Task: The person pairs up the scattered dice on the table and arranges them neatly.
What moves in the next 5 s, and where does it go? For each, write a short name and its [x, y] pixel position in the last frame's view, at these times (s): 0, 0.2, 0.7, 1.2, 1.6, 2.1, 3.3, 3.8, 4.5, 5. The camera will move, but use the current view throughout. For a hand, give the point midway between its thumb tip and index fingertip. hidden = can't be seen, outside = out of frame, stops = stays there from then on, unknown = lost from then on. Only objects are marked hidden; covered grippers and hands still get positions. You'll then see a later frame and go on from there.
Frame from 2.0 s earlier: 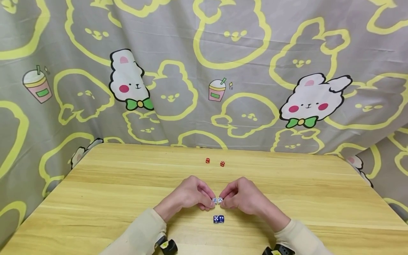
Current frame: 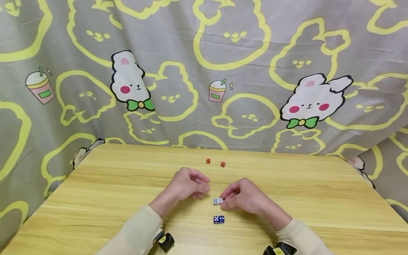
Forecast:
red die: [208, 161] [208, 161] [208, 161] [208, 161] [208, 161] [208, 161] [209, 165] [210, 171] [214, 182] [214, 185]
left hand: [210, 188] [208, 180] [205, 163] [205, 161] [207, 162] [209, 163] [210, 168] [211, 175] [215, 185] [214, 189]

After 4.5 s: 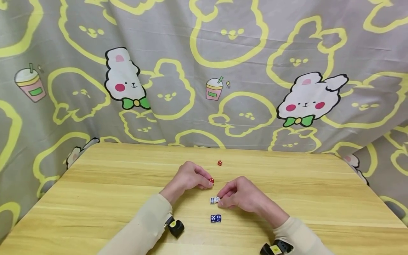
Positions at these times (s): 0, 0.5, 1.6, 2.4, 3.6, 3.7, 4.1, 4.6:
right hand: [218, 204] [218, 203] [218, 201] [224, 173] [221, 166] stops

